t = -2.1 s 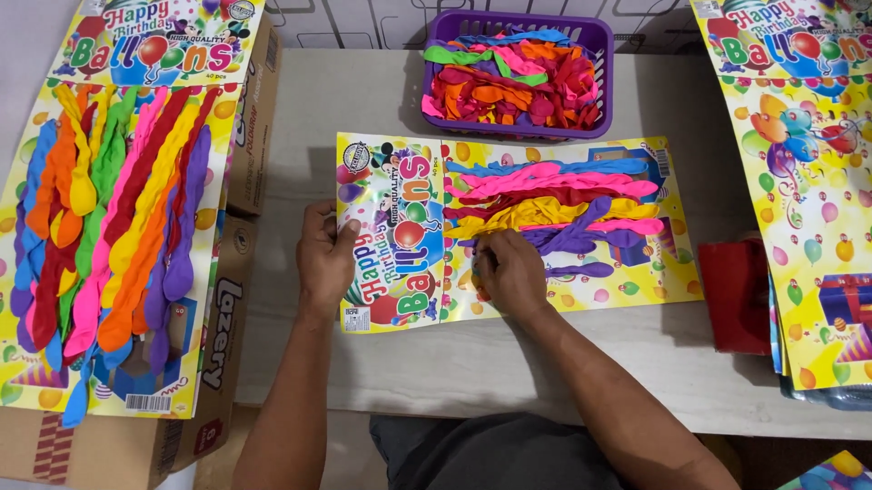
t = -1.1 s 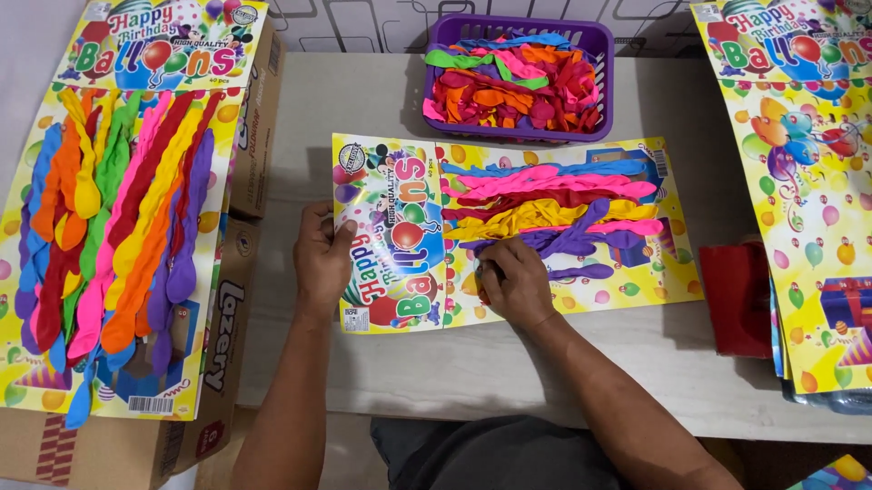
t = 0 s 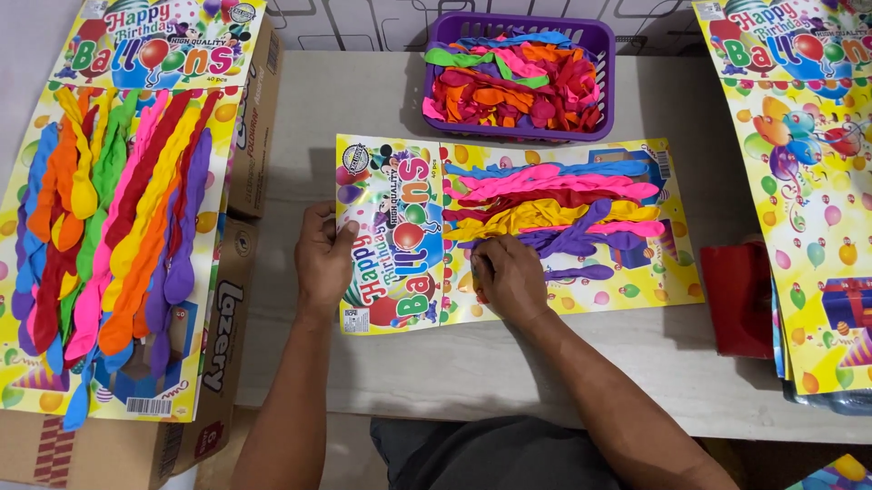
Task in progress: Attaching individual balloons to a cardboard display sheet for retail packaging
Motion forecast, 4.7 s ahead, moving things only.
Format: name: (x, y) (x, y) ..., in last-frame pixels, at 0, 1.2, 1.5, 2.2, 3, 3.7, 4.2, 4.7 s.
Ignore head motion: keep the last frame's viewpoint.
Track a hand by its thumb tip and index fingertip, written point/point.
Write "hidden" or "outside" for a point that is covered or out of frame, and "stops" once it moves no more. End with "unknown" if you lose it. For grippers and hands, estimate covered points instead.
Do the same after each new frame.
purple balloon: (548, 275) (546, 275) (548, 275) (507, 261) (536, 258) stops
left hand: (351, 224)/(344, 209) (348, 218)/(340, 206) (347, 218)/(339, 204) (351, 211)/(336, 193) (481, 283)/(482, 254) (485, 216)/(476, 191) (492, 160)/(491, 132) (497, 155)/(493, 124)
right hand: (474, 256)/(475, 252) (474, 258)/(469, 256) (477, 259)/(480, 245) (520, 259)/(515, 250) (581, 272)/(577, 265) (564, 152)/(560, 144) (537, 145)/(521, 128) (575, 90)/(564, 82)

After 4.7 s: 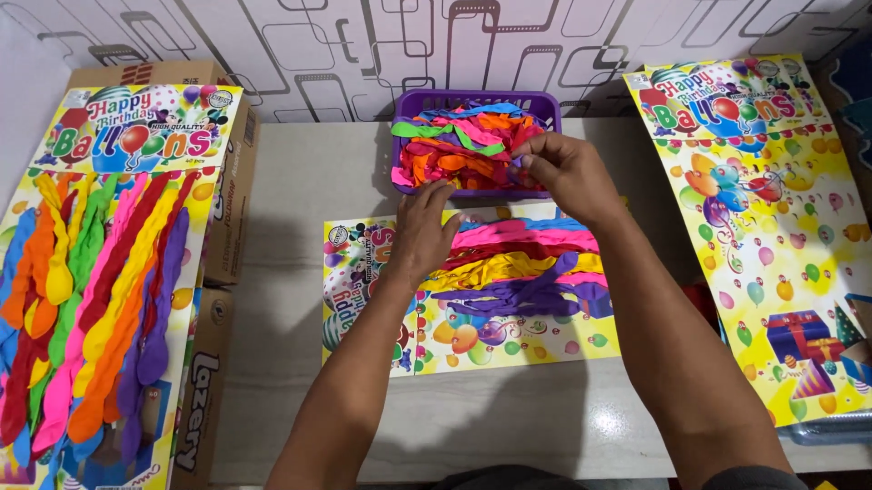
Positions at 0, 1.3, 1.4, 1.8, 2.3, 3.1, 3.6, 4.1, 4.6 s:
purple balloon: (520, 171) (501, 310) (491, 309) (520, 309) (516, 312) (511, 314) stops
left hand: (461, 215)/(456, 187) (444, 323)/(444, 308) (439, 323)/(441, 304) (422, 312)/(415, 298) (328, 272)/(315, 274) (351, 294)/(349, 266) stops
right hand: (523, 159)/(513, 153) (549, 300)/(548, 282) (517, 309)/(513, 292) (456, 316)/(451, 312) (445, 320)/(439, 308) (425, 318)/(423, 316) (427, 312)/(424, 305) stops

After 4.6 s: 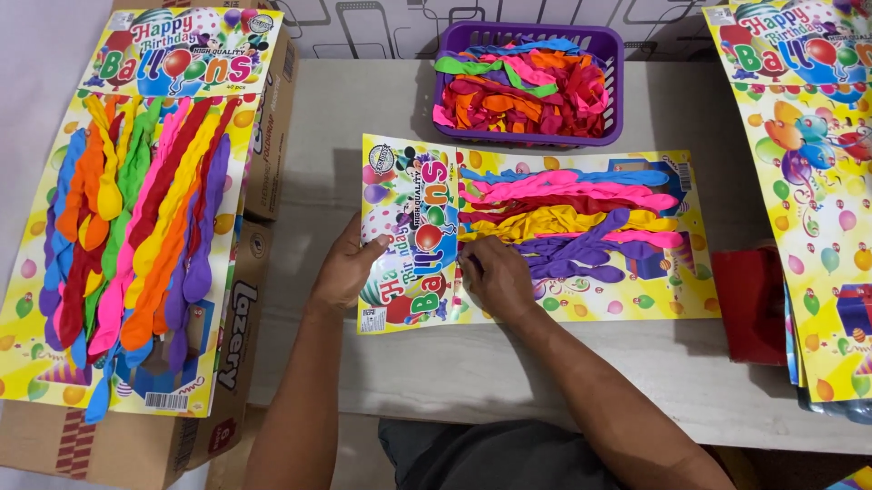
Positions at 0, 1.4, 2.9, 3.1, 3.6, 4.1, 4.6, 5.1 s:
purple balloon: hidden hidden (517, 88) (519, 73) (511, 67) (606, 146) (515, 213) (543, 260)
left hand: (387, 236)/(389, 211) (380, 239)/(358, 223) (512, 164)/(496, 125) (510, 167)/(493, 128) (505, 160)/(492, 128) (564, 215)/(573, 151) (444, 221)/(442, 218) (373, 221)/(370, 229)
right hand: (461, 259)/(461, 254) (590, 245)/(585, 233) (563, 111)/(576, 117) (550, 82)/(545, 89) (565, 75)/(568, 68) (609, 99)/(615, 94) (571, 198)/(567, 195) (477, 278)/(472, 271)

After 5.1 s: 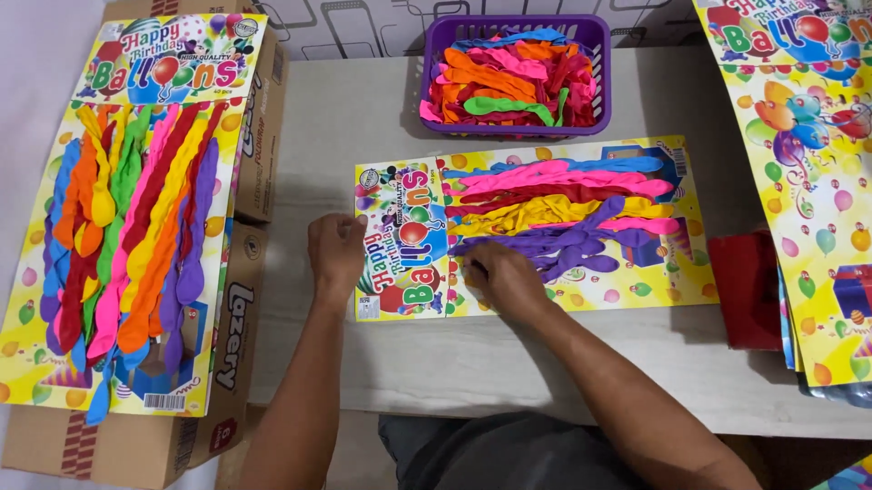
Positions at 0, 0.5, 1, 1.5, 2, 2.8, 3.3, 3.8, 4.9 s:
left hand: (362, 218)/(360, 226) (372, 240)/(361, 220) (372, 239)/(362, 219) (369, 238)/(363, 218) (370, 236)/(362, 217) (367, 233)/(358, 216) (368, 234)/(361, 218) (366, 235)/(359, 216) (478, 271)/(473, 230)
right hand: (469, 272)/(465, 264) (471, 264)/(467, 260) (470, 260)/(468, 256) (471, 258)/(469, 255) (467, 259)/(467, 253) (469, 263)/(466, 261) (472, 264)/(467, 262) (471, 264)/(464, 262) (557, 272)/(554, 233)

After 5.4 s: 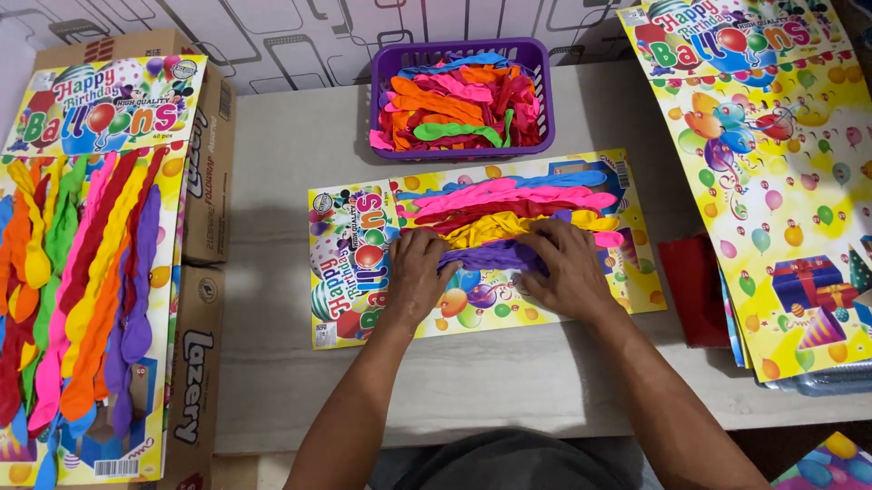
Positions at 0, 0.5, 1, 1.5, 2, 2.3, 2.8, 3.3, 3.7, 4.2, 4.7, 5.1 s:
orange balloon: hidden hidden hidden hidden hidden hidden hidden hidden (462, 96) (489, 106) (494, 130) (497, 92)
left hand: (459, 264)/(448, 249) (462, 270)/(450, 241) (464, 269)/(453, 224) (466, 273)/(449, 220) (470, 280)/(447, 226) (454, 244)/(442, 211) (409, 240)/(403, 220) (433, 148)/(421, 136) (436, 141)/(429, 129) (464, 130)/(450, 88) (464, 132)/(462, 121) (437, 116)/(434, 110)
right hand: (520, 277)/(517, 241) (556, 244)/(556, 225) (529, 249)/(533, 208) (537, 246)/(546, 201) (556, 238)/(563, 210) (494, 285)/(498, 253) (531, 247)/(529, 243) (488, 128)/(485, 122) (474, 108)/(474, 103) (498, 72)/(492, 73) (497, 106)/(491, 110) (517, 84)/(508, 79)

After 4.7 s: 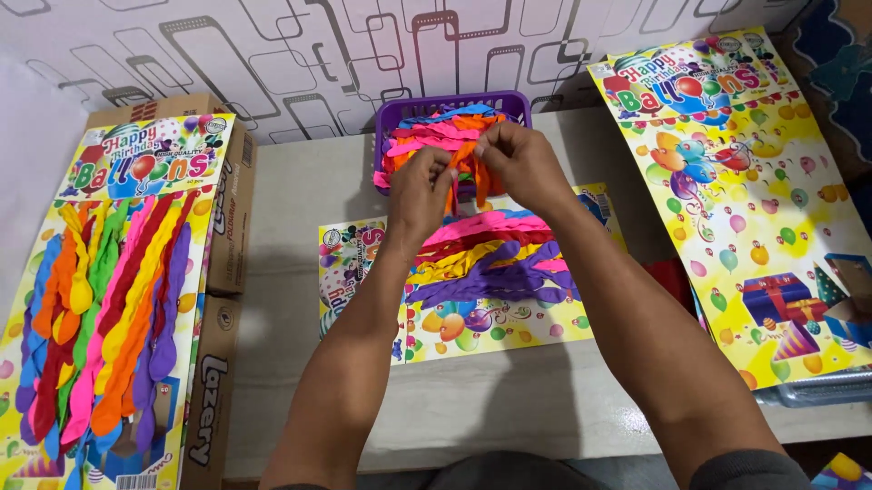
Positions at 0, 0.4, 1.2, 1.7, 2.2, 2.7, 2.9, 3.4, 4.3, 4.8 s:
orange balloon: (480, 169) (483, 137) (501, 238) (510, 293) (536, 309) (566, 302) stops
left hand: (455, 172)/(453, 162) (433, 159)/(430, 153) (501, 259)/(499, 227) (487, 283)/(492, 280) (497, 321)/(498, 311) (478, 303)/(486, 292) (469, 305)/(479, 291) (477, 334)/(467, 301) (475, 356)/(479, 324) (466, 357)/(476, 352)
right hand: (481, 149)/(476, 152) (500, 130)/(492, 127) (527, 245)/(517, 218) (526, 301)/(523, 287) (562, 310)/(560, 297) (500, 320)/(498, 314) (505, 297)/(505, 293) (502, 310)/(489, 287) (504, 303)/(488, 287) (501, 298)/(487, 278)

